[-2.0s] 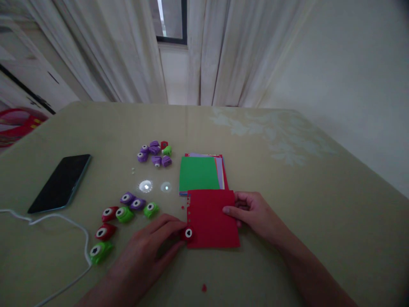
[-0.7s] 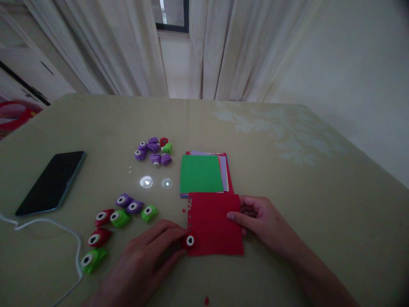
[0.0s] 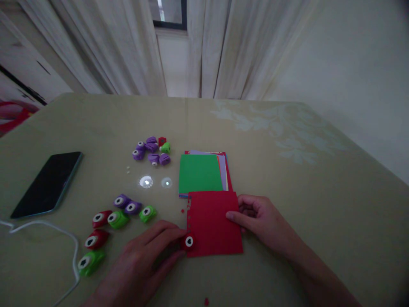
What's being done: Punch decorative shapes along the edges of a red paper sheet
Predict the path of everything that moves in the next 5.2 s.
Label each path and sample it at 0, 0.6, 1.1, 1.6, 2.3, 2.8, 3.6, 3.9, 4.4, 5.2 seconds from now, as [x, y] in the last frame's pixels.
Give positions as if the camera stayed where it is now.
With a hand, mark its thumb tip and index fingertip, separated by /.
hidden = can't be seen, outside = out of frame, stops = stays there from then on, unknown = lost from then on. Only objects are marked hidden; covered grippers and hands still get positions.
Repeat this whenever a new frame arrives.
left hand: [179, 247]/[189, 238] [177, 245]/[189, 236] [179, 247]/[190, 238] [181, 246]/[190, 245] [179, 245]/[186, 245] [180, 249]/[186, 248] [182, 248]/[187, 248] [181, 249]/[185, 250] [179, 247]/[185, 249] [183, 246]/[189, 240]
right hand: [223, 213]/[228, 217] [224, 210]/[231, 215] [225, 213]/[227, 203] [194, 259]/[186, 246] [190, 254]/[189, 255] [192, 245]/[196, 241] [192, 242]/[203, 250] [191, 245]/[203, 255] [192, 244]/[204, 253] [239, 189]/[237, 198]

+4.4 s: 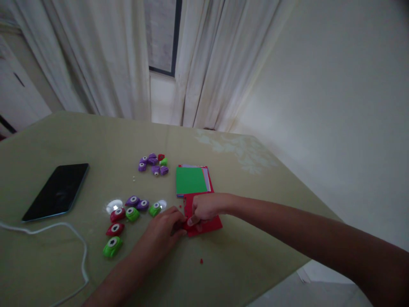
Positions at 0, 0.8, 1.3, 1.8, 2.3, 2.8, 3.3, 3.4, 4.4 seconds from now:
red paper sheet: [202, 215] [202, 215] [202, 215] [206, 204] [213, 200] [218, 200] [212, 204] [209, 208] [213, 196]
red craft punch: [189, 224] [201, 216] [202, 210] [193, 201] [183, 201] [175, 200] [186, 196] stops
left hand: [181, 230]/[185, 231] [183, 230]/[187, 226] [183, 228]/[188, 225] [174, 220]/[176, 210] [166, 215]/[169, 205] [165, 209]/[163, 204] [183, 214]/[189, 220] [189, 216]/[189, 227] [164, 205]/[163, 197]
right hand: [189, 227]/[198, 231] [218, 188]/[217, 197] [211, 199]/[214, 201] [214, 194]/[215, 198] [222, 190]/[219, 191] [227, 189]/[222, 190] [222, 192]/[220, 196] [220, 195]/[219, 199] [222, 188]/[220, 189]

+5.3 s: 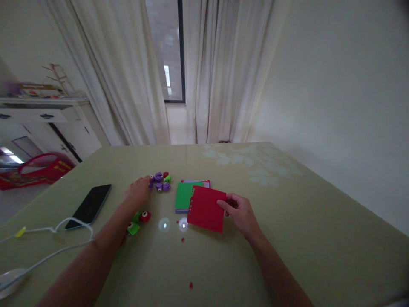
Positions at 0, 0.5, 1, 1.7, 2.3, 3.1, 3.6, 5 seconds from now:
red paper sheet: [207, 209] [208, 209] [207, 214] [204, 219] [204, 216] [203, 217] stops
purple craft punch: [150, 183] [165, 205] [173, 230] [172, 243] [174, 231] [174, 233] stops
left hand: [154, 188]/[151, 182] [164, 206]/[165, 197] [175, 235]/[179, 224] [178, 253]/[177, 235] [176, 231]/[180, 224] [176, 233]/[182, 227] [178, 236]/[181, 230] [179, 237]/[182, 230]
right hand: [218, 201]/[219, 203] [219, 200]/[220, 203] [215, 202]/[216, 203] [213, 205]/[215, 209] [213, 204]/[215, 207] [212, 204]/[216, 209] [210, 205]/[215, 210] [209, 206]/[213, 210]

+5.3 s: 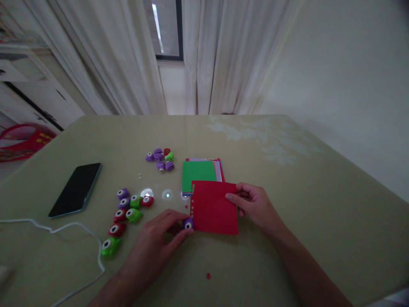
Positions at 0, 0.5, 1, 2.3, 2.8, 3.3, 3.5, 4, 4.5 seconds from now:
left hand: [190, 228]/[192, 222] [185, 233]/[193, 227] [187, 234]/[194, 227] [185, 231]/[193, 225] [187, 232]/[193, 225] [186, 231]/[194, 224] [186, 232]/[194, 224] [185, 232]/[193, 225] [183, 237]/[193, 226]
right hand: [224, 195]/[228, 197] [221, 196]/[223, 199] [221, 196]/[224, 200] [221, 197]/[224, 201] [221, 197]/[224, 201] [221, 197]/[224, 201] [220, 196]/[223, 201] [225, 193]/[231, 196] [207, 215]/[216, 220]

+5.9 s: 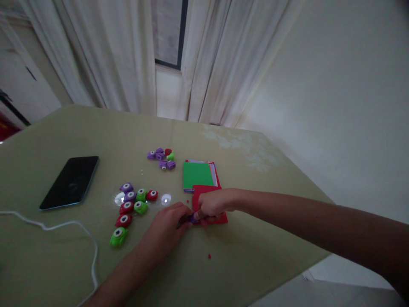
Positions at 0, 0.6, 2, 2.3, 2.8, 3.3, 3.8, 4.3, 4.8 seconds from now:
red paper sheet: [210, 205] [210, 205] [216, 199] [216, 198] [217, 186] [222, 188] [227, 197] [222, 196] [225, 194]
purple craft punch: [194, 218] [195, 217] [171, 200] [164, 196] [161, 197] [158, 197] stops
purple craft punch: [163, 165] [163, 165] [163, 165] [163, 165] [163, 165] [165, 164] [204, 219] [203, 216] [200, 207]
left hand: [187, 221]/[192, 224] [187, 223]/[193, 220] [171, 203]/[172, 197] [166, 199]/[166, 194] [168, 182]/[166, 175] [166, 166]/[166, 162] [204, 216]/[205, 217] [202, 217]/[207, 211] [196, 209]/[202, 202]
right hand: [195, 220]/[205, 225] [206, 198]/[213, 204] [227, 187]/[227, 191] [229, 186]/[228, 190] [233, 181]/[230, 184] [238, 181]/[236, 182] [239, 183]/[238, 183] [234, 184]/[234, 185] [236, 181]/[235, 183]

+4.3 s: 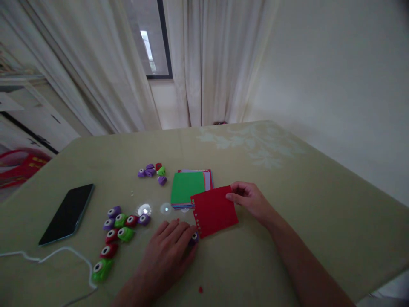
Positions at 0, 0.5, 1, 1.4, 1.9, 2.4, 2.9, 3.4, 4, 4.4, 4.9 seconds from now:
purple craft punch: [194, 237] [189, 227] [190, 229] [192, 231] [192, 232] [191, 234] [191, 234] [191, 238] stops
left hand: [191, 239]/[197, 231] [184, 230]/[191, 221] [187, 233]/[191, 225] [187, 234]/[192, 226] [188, 236]/[193, 227] [189, 237]/[192, 230] [190, 238]/[195, 231] [187, 243]/[193, 236] [185, 242]/[191, 237] stops
right hand: [224, 195]/[228, 195] [226, 192]/[229, 192] [225, 191]/[227, 191] [225, 191]/[226, 191] [222, 192]/[224, 193] [217, 199]/[221, 199] stops

